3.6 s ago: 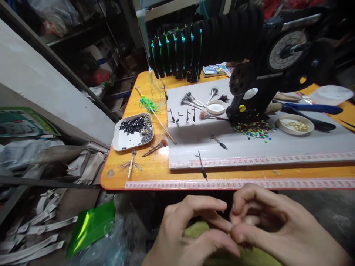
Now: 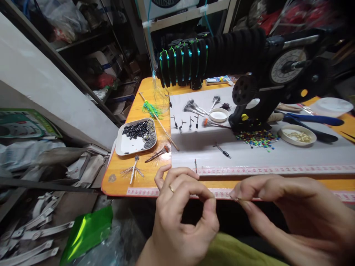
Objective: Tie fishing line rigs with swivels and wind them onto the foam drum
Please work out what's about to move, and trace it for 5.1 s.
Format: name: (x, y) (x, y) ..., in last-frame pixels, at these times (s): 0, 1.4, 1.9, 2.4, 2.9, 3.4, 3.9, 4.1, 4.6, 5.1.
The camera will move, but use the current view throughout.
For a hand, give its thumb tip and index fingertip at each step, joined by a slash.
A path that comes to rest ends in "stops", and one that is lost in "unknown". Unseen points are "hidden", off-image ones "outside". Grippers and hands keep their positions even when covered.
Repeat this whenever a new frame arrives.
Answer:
black swivel rig on fishing line: (196, 167) (195, 166) (198, 165) (198, 166) (196, 164) (197, 173) (202, 173) (201, 172) (202, 171) (195, 166)
left hand: (204, 198)/(211, 205) (211, 199)/(217, 206) (214, 199)/(219, 204) (209, 194)/(220, 205) (211, 196)/(215, 204) (211, 204)/(217, 204) (215, 201)/(225, 207) (221, 203)/(222, 211) (214, 200)/(220, 207) (210, 192)/(213, 196)

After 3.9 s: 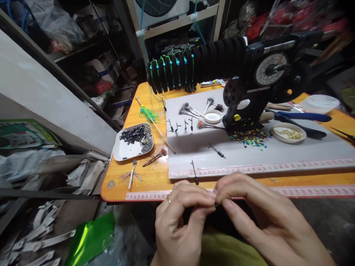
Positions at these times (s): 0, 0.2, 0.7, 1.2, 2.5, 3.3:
black swivel rig on fishing line: (195, 174) (195, 174) (196, 173) (190, 168) (198, 162) (192, 162)
left hand: (208, 202)/(217, 207) (213, 203)/(214, 211) (206, 200)/(211, 207) (204, 193)/(207, 197) (186, 195)/(191, 197) (177, 197)/(182, 198)
right hand: (225, 201)/(223, 211) (222, 202)/(220, 214) (221, 208)/(212, 201) (227, 199)/(219, 200) (205, 197)/(205, 202) (197, 199)/(197, 202)

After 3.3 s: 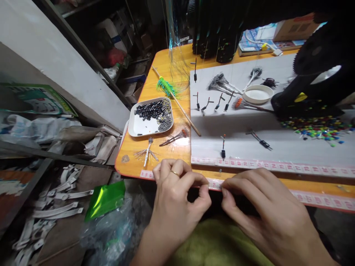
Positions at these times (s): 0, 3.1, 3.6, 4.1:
black swivel rig on fishing line: (224, 148) (241, 170) (233, 163) (239, 160)
left hand: (199, 184)/(205, 186) (272, 209)/(284, 223) (256, 200)/(280, 223) (269, 205)/(279, 214)

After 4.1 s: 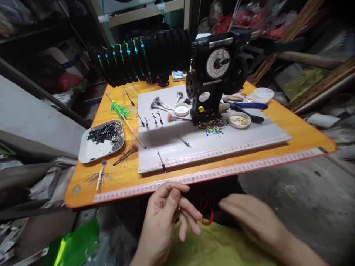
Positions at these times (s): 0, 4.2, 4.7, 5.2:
black swivel rig on fishing line: (162, 163) (166, 172) stops
red-handled scissors: (207, 210) hidden hidden (266, 131)
left hand: (179, 188)/(187, 192) (169, 205)/(184, 208) (174, 209)/(184, 213) (170, 224)/(181, 215)

